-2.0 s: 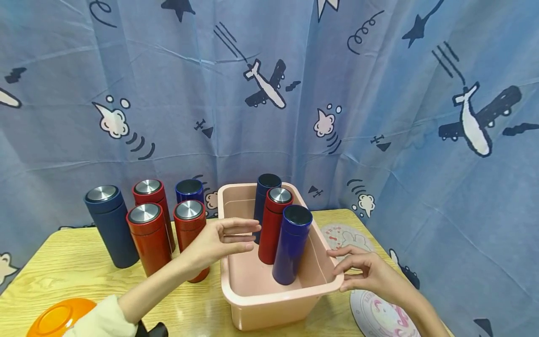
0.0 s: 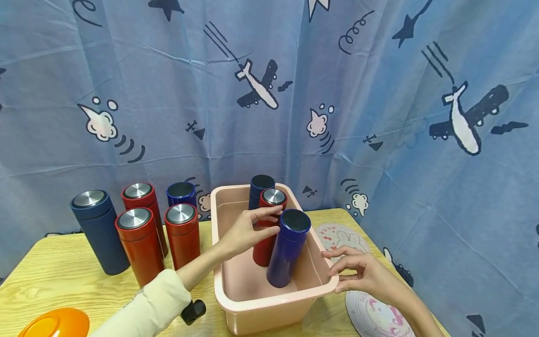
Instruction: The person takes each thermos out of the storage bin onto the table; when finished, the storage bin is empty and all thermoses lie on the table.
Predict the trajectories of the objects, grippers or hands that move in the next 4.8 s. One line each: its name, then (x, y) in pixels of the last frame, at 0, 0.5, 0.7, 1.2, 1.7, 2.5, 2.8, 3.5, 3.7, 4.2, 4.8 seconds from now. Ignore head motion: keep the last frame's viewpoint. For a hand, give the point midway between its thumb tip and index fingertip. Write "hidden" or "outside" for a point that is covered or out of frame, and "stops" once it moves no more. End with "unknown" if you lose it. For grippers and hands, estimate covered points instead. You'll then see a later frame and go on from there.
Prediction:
glossy blue thermos with black lid: (288, 248) (286, 249) (285, 251) (284, 254) (276, 259) (256, 264) (250, 263) (241, 258) (241, 254) (240, 234) (191, 215)
left hand: (291, 220) (294, 225) (295, 228) (298, 235) (290, 232) (267, 238) (260, 237) (252, 230) (253, 224) (244, 199) (174, 163)

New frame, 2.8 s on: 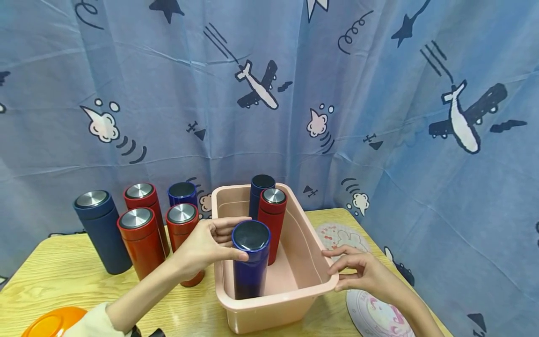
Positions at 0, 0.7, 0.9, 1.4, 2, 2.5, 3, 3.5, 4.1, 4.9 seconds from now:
glossy blue thermos with black lid: (250, 261) (241, 256) (241, 253) (240, 232) (191, 214) (164, 236) (154, 271) (144, 293) (112, 295) (90, 274)
left hand: (260, 236) (252, 229) (252, 223) (243, 198) (174, 163) (144, 191) (142, 233) (135, 263) (104, 262) (83, 242)

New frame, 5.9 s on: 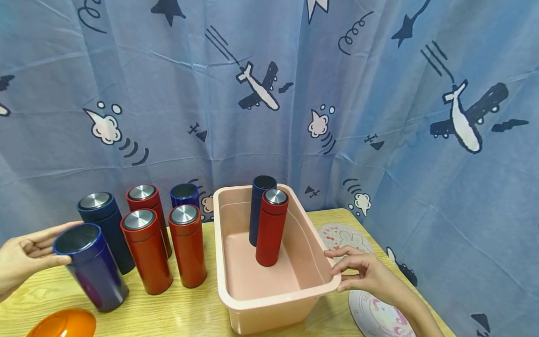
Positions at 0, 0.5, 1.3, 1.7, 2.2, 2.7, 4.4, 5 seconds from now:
left hand: (89, 237) (89, 236) (84, 234) (84, 234) (83, 233) (76, 235) (66, 237) (140, 239)

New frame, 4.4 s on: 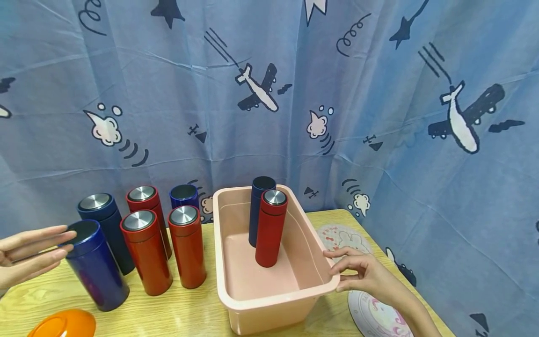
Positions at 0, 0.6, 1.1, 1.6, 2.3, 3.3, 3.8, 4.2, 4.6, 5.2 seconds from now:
left hand: (66, 238) (140, 240) (209, 235) (254, 218) (271, 204) (278, 203) (277, 204) (279, 209) stops

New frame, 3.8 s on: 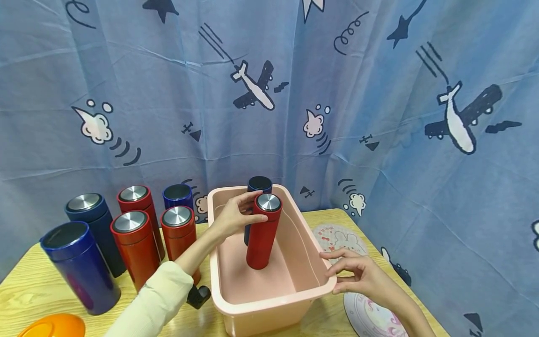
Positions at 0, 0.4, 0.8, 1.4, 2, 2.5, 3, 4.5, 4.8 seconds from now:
matte red thermos with silver lid: (264, 231) (262, 234) (261, 235) (262, 237) (255, 231) (241, 224) (219, 214) (145, 254) (148, 269)
left hand: (273, 204) (275, 209) (274, 212) (273, 209) (259, 197) (240, 185) (215, 172) (132, 213) (141, 229)

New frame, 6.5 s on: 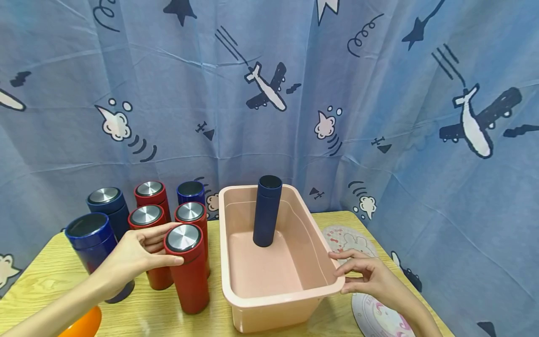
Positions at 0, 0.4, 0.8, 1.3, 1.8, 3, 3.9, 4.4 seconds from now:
left hand: (191, 236) (196, 238) (198, 240) (198, 242) (194, 241) (202, 240) (316, 171) (288, 161)

